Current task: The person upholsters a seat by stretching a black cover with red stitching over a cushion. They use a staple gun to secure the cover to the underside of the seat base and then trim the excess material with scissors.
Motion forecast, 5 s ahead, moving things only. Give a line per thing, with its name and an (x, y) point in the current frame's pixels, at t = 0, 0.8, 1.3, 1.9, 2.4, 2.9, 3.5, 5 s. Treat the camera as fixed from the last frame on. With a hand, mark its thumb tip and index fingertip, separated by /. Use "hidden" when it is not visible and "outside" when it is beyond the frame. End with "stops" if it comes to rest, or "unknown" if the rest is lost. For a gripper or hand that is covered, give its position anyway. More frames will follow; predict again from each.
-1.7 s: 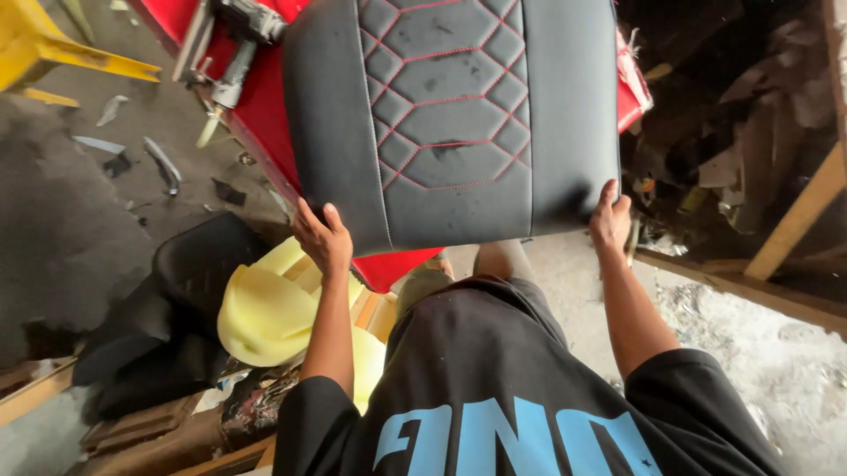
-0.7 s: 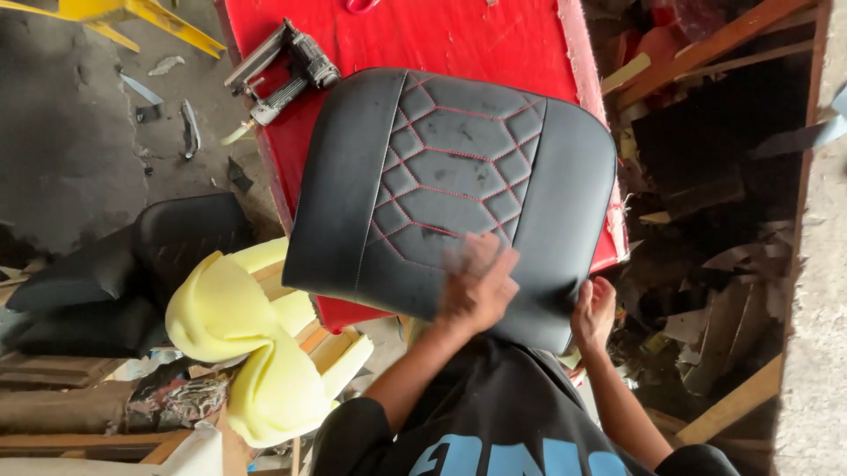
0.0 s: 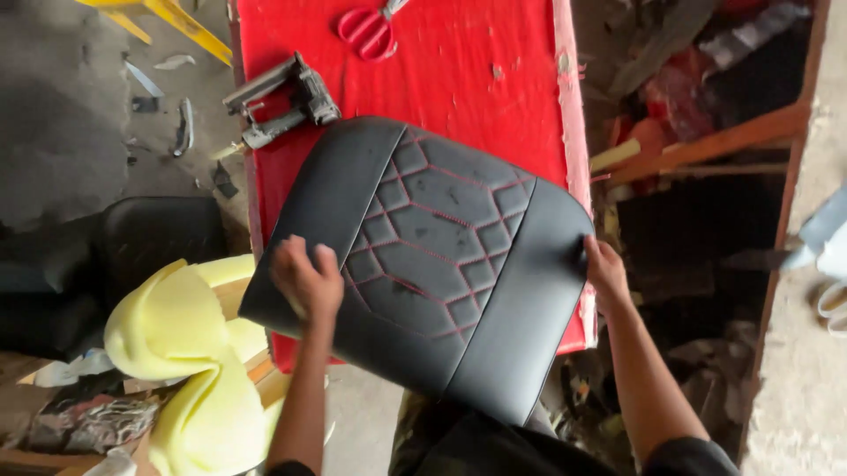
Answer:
black seat cushion with red stitching: (423, 262) (443, 161) (420, 124) (416, 108) (406, 94) (418, 92) (440, 129) hidden
left hand: (323, 242)/(304, 232) (182, 284)/(172, 255) (158, 225)/(109, 180) (155, 146)/(112, 103) (151, 157)/(97, 123) (231, 231)/(192, 208) (257, 238)/(213, 210) (364, 391)/(357, 383)
right hand: (589, 224)/(590, 237) (783, 276)/(778, 170) (715, 82)/(707, 80) outside outside (690, 77)/(679, 33) (727, 160)/(765, 73) unknown

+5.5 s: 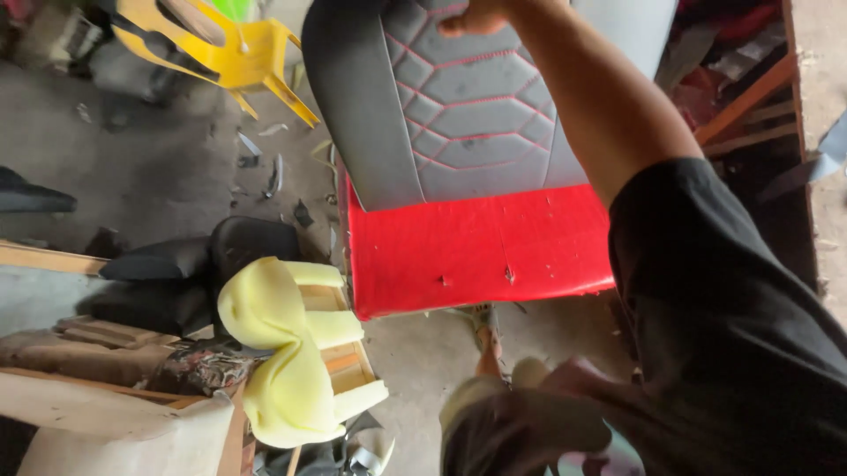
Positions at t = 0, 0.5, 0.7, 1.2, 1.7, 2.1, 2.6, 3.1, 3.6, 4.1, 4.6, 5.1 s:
black seat cushion with red stitching: hidden (496, 93) (496, 93) (478, 157) (481, 202) (480, 208) (442, 200) (455, 200) stops

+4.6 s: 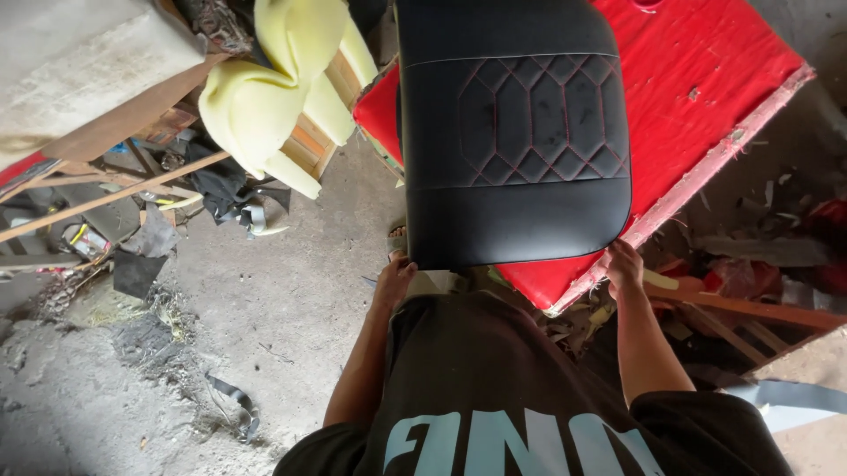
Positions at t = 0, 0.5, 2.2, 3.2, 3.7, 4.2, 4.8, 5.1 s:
black seat cushion with red stitching: (513, 130) (512, 133) (605, 165) (640, 185) (630, 191) (638, 192) (620, 183) (611, 170)
gold-handled scissors: (740, 451) (740, 451) (740, 451) (759, 450) (748, 459) (653, 322) (554, 242) (510, 228)
left hand: (419, 261)/(411, 257) (411, 269)/(396, 254) (486, 49)/(481, 50) (549, 262)/(560, 250) (595, 334)/(603, 327) (637, 340)/(625, 328) (545, 270)/(527, 257) (479, 241)/(497, 219)
right hand: (615, 245)/(615, 239) (611, 241)/(613, 238) (610, 319)/(604, 315) (723, 413)/(750, 452) (713, 434)/(732, 455) (624, 354)/(643, 328) (551, 302)/(568, 262) (528, 275)/(541, 246)

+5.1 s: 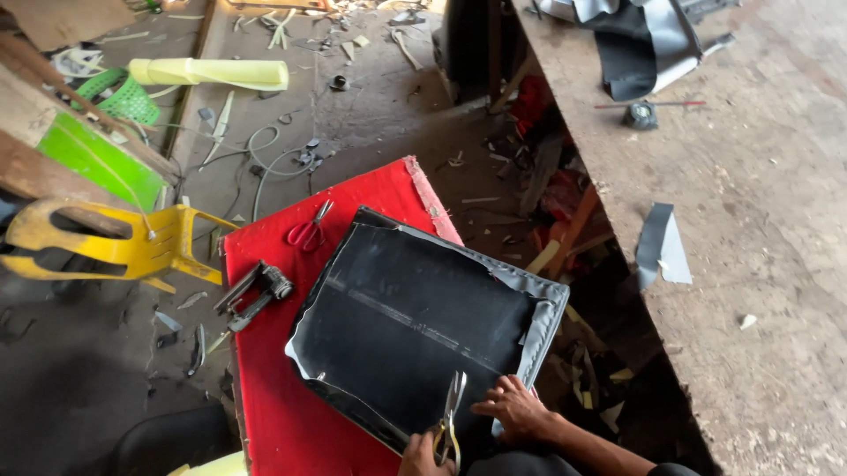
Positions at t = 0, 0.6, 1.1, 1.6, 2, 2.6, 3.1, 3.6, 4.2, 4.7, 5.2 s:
black seat cushion with red stitching: (423, 331) (421, 332) (407, 326) (415, 312) (426, 319) (426, 321) (424, 318) (430, 332) (430, 337) (431, 334) (437, 335)
gold-handled scissors: (449, 420) (454, 475) (469, 475) outside outside outside outside (497, 470) (514, 431) (525, 413) (536, 399)
left hand: (449, 463)/(436, 429) outside/(429, 471) outside/(440, 474) outside outside outside outside (481, 470)/outside (484, 446)/(490, 454) (492, 432)/(497, 443) (503, 415)/(509, 419)
right hand: (494, 440)/(471, 411) (491, 453)/(488, 450) (492, 433)/(501, 437) (489, 445)/(487, 445) (487, 445)/(485, 447) (493, 450)/(492, 453) (488, 448)/(487, 448) (503, 456)/(500, 460) (526, 460)/(526, 461) (545, 460)/(545, 462) (559, 462)/(559, 465)

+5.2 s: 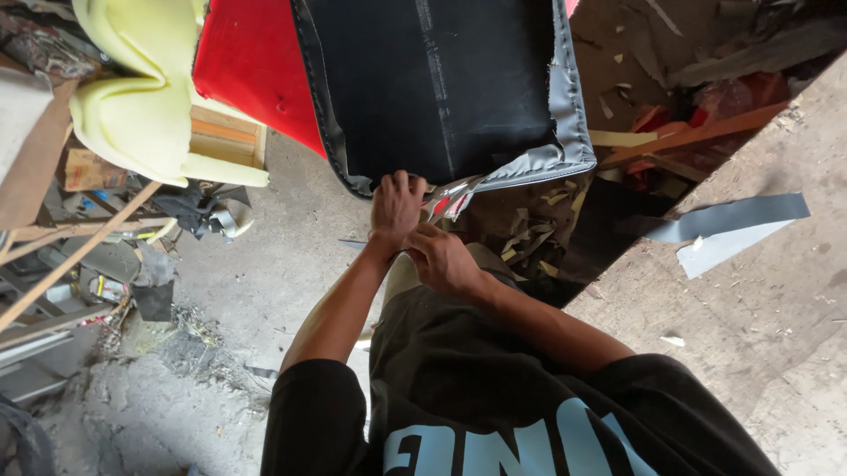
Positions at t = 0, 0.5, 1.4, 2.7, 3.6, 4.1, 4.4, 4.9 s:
black seat cushion with red stitching: (443, 73) (441, 75) (433, 80) (436, 74) (416, 95) (425, 90) (422, 87) (419, 86)
gold-handled scissors: (437, 196) (452, 189) (462, 202) (438, 216) (372, 183) (405, 209) (418, 190) (423, 186)
left hand: (414, 185)/(413, 192) (428, 180)/(429, 186) (428, 216)/(434, 202) (423, 248)/(416, 223) (379, 210)/(361, 203) (382, 231)/(376, 208) (389, 206)/(390, 186) (393, 182)/(402, 169)
right hand: (409, 250)/(407, 252) (414, 256)/(411, 255) (715, 113)/(733, 94) (519, 188)/(515, 157) (452, 193)/(443, 174) (474, 185)/(473, 177) (476, 181)/(469, 177) (476, 177)/(470, 177)

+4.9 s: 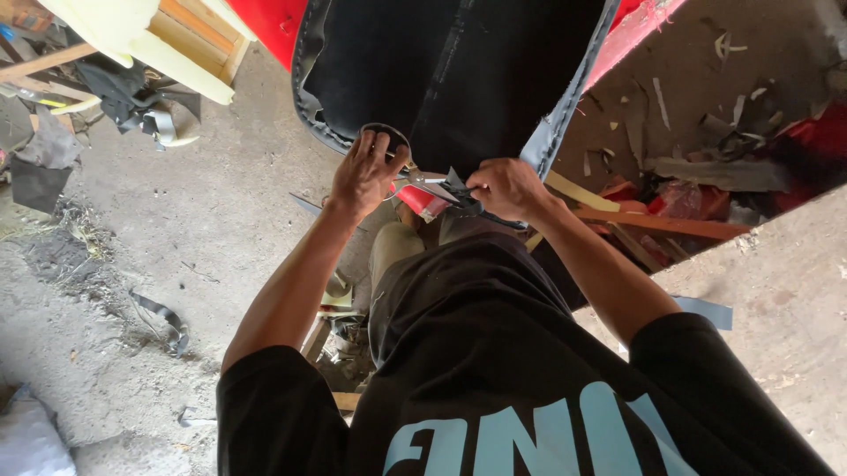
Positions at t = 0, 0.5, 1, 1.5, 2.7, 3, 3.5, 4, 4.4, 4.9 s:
black seat cushion with red stitching: (450, 73) (451, 73) (448, 75) (447, 77) (444, 75) (456, 72) (478, 33) (455, 45) (454, 43) (455, 38)
gold-handled scissors: (417, 177) (420, 182) (428, 186) (439, 190) (455, 205) (467, 209) (351, 266) (376, 263) (382, 245) (384, 238)
left hand: (387, 161)/(403, 152) (395, 155)/(400, 162) (406, 154)/(407, 163) (416, 167)/(417, 174) (445, 198)/(442, 191) (440, 207)/(449, 199) (377, 279)/(359, 278) (367, 293)/(356, 277) (370, 277)/(357, 256) (356, 275)/(356, 240)
right hand: (472, 190)/(466, 186) (475, 189)/(465, 184) (472, 192)/(465, 185) (472, 193)/(466, 189) (480, 219)/(471, 210) (506, 192)/(501, 172) (529, 205)/(524, 216) (423, 205)/(421, 194) (428, 205)/(400, 191) (419, 204)/(406, 199)

